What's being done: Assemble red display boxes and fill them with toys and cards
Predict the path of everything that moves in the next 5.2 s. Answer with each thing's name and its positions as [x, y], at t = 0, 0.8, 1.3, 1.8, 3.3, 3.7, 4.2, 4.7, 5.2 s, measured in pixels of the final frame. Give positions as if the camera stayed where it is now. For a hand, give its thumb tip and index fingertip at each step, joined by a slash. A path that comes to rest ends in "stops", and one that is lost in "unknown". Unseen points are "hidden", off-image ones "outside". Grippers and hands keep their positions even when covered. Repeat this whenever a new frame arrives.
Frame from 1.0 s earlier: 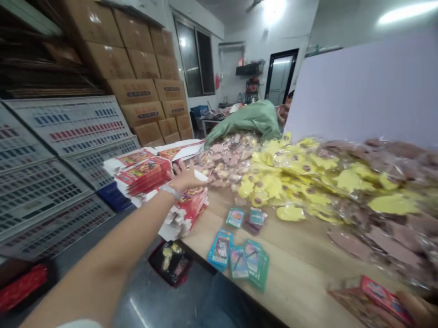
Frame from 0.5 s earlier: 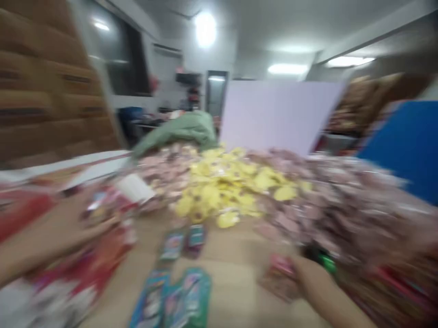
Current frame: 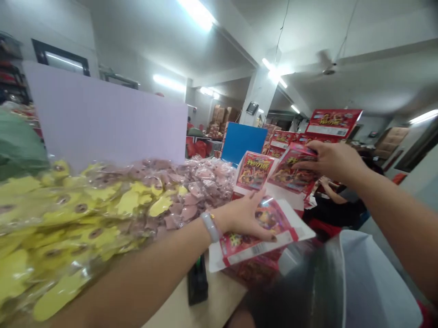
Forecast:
red printed toy box: [293, 169] [280, 176] [259, 196] stops
red printed toy box: [257, 230] [257, 214] outside outside outside outside outside outside outside
left hand: [274, 245]/[266, 189] [260, 229]/[259, 183] outside outside outside outside outside outside outside
right hand: [291, 163]/[306, 154] [282, 168]/[290, 150] outside outside [201, 277]/[199, 281] outside outside outside outside

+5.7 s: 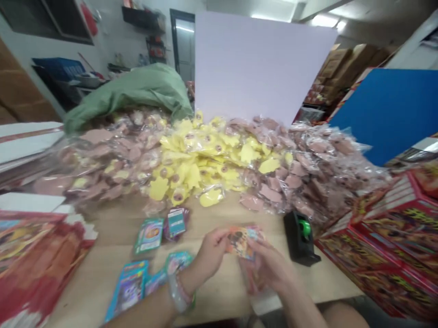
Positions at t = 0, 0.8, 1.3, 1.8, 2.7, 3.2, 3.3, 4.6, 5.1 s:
red printed toy box: [255, 271] [245, 233] [269, 260] outside outside outside outside hidden hidden
red printed toy box: [17, 241] [17, 241] [17, 241] [17, 241] [17, 241] [17, 241] [17, 241] [17, 241] [174, 237]
small bunch of trading cards: [243, 241] [309, 232] hidden hidden hidden hidden hidden hidden hidden
pink toy in clear wrapper: [252, 201] [274, 218] hidden hidden hidden hidden hidden hidden hidden
left hand: [229, 237]/[237, 231] [246, 261]/[248, 215] [271, 292]/[273, 233] outside/[273, 288] outside/[245, 295] outside/[254, 309] outside unknown
right hand: [248, 231]/[243, 230] [317, 229]/[308, 226] [298, 259]/[279, 248] outside/[349, 299] outside outside outside unknown

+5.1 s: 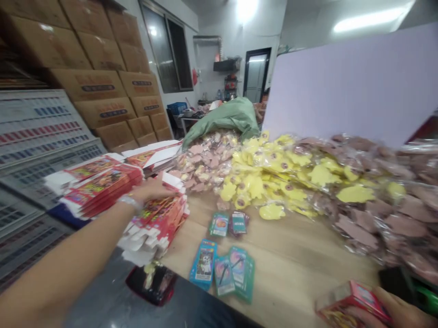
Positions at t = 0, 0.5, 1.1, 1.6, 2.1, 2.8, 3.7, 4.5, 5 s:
red printed toy box: [333, 252] hidden hidden hidden outside outside [397, 326] outside [318, 300]

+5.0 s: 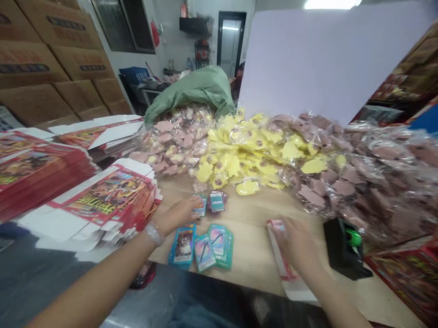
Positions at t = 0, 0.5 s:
red printed toy box: [287, 255] [280, 229]
left hand: [200, 217]/[206, 206] [193, 203]/[201, 202]
right hand: [267, 228]/[268, 222] [221, 194]/[221, 198]

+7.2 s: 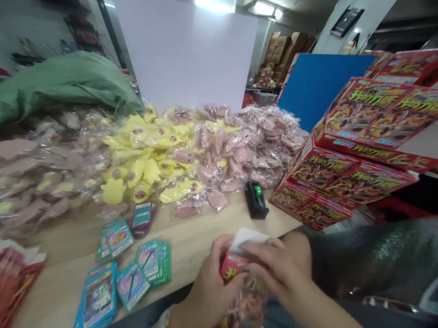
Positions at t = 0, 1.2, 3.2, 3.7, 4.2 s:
red printed toy box: [243, 282] [246, 294] [235, 226] [232, 222] outside
left hand: [240, 268]/[230, 237] [243, 282]/[219, 233] [146, 234]/[141, 206] unknown
right hand: [253, 261]/[242, 250] [238, 263]/[226, 263] [232, 235]/[237, 224] [229, 224]/[227, 212] outside

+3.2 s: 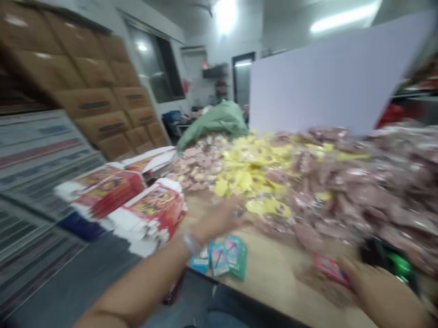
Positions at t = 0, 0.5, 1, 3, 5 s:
red printed toy box: [328, 278] [323, 269] hidden hidden hidden
red printed toy box: [152, 203] hidden hidden [307, 312] [345, 267]
right hand: [326, 283]/[335, 275] [321, 267]/[321, 252] unknown

